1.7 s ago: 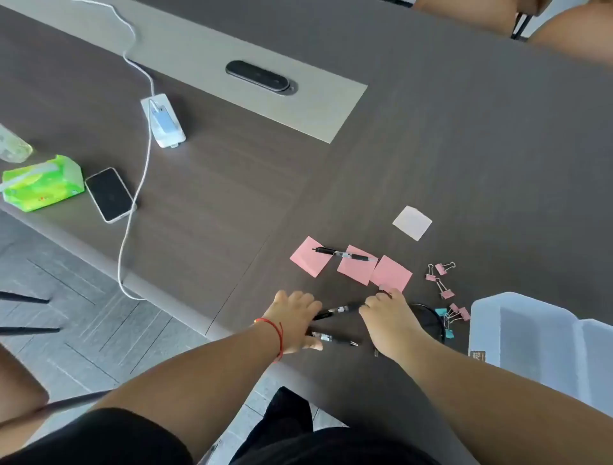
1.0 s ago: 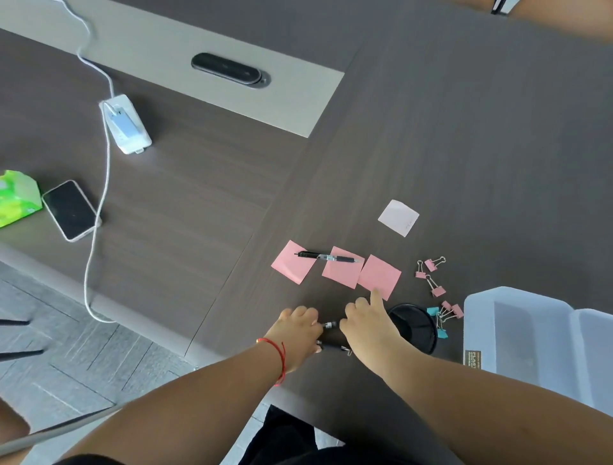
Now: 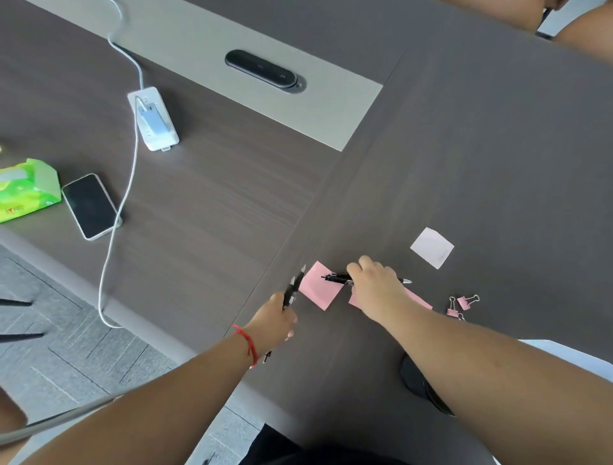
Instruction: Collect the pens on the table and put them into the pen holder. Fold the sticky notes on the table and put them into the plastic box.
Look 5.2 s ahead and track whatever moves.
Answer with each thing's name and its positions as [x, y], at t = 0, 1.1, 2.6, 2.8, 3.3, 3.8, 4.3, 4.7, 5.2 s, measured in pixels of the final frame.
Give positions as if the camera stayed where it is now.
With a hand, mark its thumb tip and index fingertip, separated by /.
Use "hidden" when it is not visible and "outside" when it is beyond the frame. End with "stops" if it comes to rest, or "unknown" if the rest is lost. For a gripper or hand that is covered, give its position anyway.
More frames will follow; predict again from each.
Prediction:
pair of black pens: [286, 302] [439, 387] [439, 386] [434, 391] stops
black pen: [349, 279] [526, 378] [456, 380] stops
black pen: [381, 282] [529, 377] [456, 378] stops
pink sticky note: [320, 286] [320, 286] [320, 286] [320, 286] [320, 286] [318, 284] [314, 281] [354, 274] [400, 261]
pink sticky note: [369, 294] [369, 294] [369, 294] [369, 294] [369, 294] [369, 294] [359, 291] [366, 293] [405, 263]
pink sticky note: [414, 300] [414, 300] [414, 300] [414, 300] [409, 310] [418, 293] [360, 290] [366, 293] [403, 262]
left hand: [289, 308]/[293, 304] [463, 391]/[461, 398] [456, 388]/[442, 408] [436, 348]/[404, 390] [316, 287]/[287, 271] [296, 292]/[291, 289] [305, 286]/[302, 291] [346, 283]/[348, 280] [404, 267]/[397, 255]
right hand: [358, 288]/[357, 276] [516, 351]/[527, 375] [474, 377]/[483, 350] [538, 362]/[513, 346] [426, 310]/[427, 319] [432, 293]/[435, 296] [371, 298]/[385, 295] [374, 291]/[372, 294] [452, 250]/[448, 267]

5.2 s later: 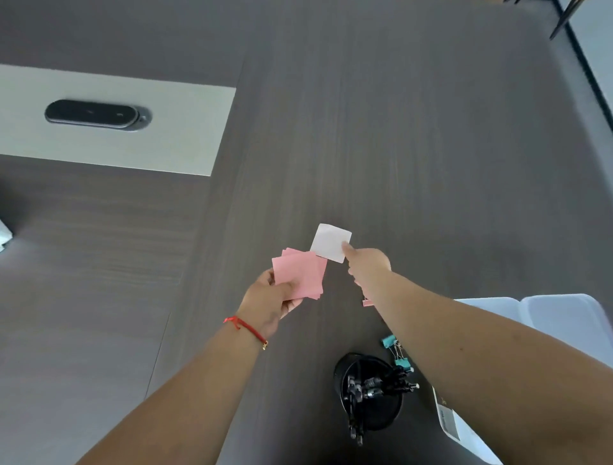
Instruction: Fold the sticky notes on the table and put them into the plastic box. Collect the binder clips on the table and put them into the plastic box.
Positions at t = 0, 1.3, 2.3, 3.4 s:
pink sticky note: [296, 275] [414, 318] [453, 339] [459, 328]
pink sticky note: [302, 275] [408, 316] [449, 338] [459, 328]
pink sticky note: [304, 272] [412, 317] [451, 338] [459, 328]
pale pink sticky note: [330, 243] [400, 303] [442, 332] [456, 323]
bunch of pink and teal binder clips: [396, 350] [396, 350] hidden [399, 325]
left hand: [298, 284]/[292, 270] [409, 311]/[420, 299] [460, 339]/[449, 310] [378, 312]/[385, 300]
right hand: [342, 243]/[343, 263] [428, 317]/[436, 322] [467, 341]/[459, 335] [398, 366]/[392, 310]

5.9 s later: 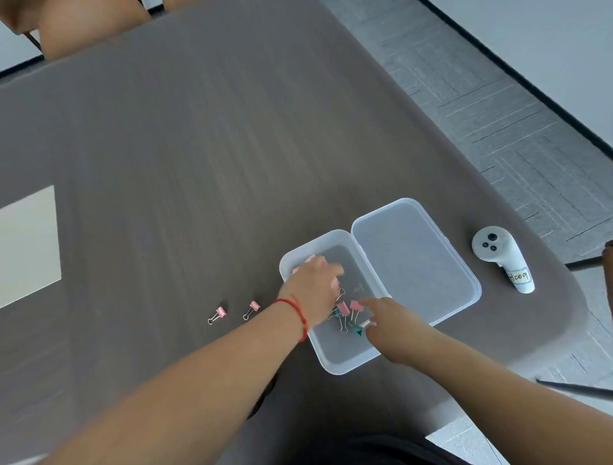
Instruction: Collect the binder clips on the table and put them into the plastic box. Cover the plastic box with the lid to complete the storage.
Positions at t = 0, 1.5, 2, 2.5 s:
pink binder clip: [253, 308] [347, 294] hidden hidden
pink binder clip: [218, 314] [295, 289] hidden hidden
left hand: [330, 286]/[337, 281] [323, 281]/[321, 277] [311, 289]/[312, 270] [295, 293]/[287, 289]
right hand: [373, 321]/[356, 301] [345, 295]/[343, 290] [414, 303]/[425, 298] [436, 311]/[444, 311]

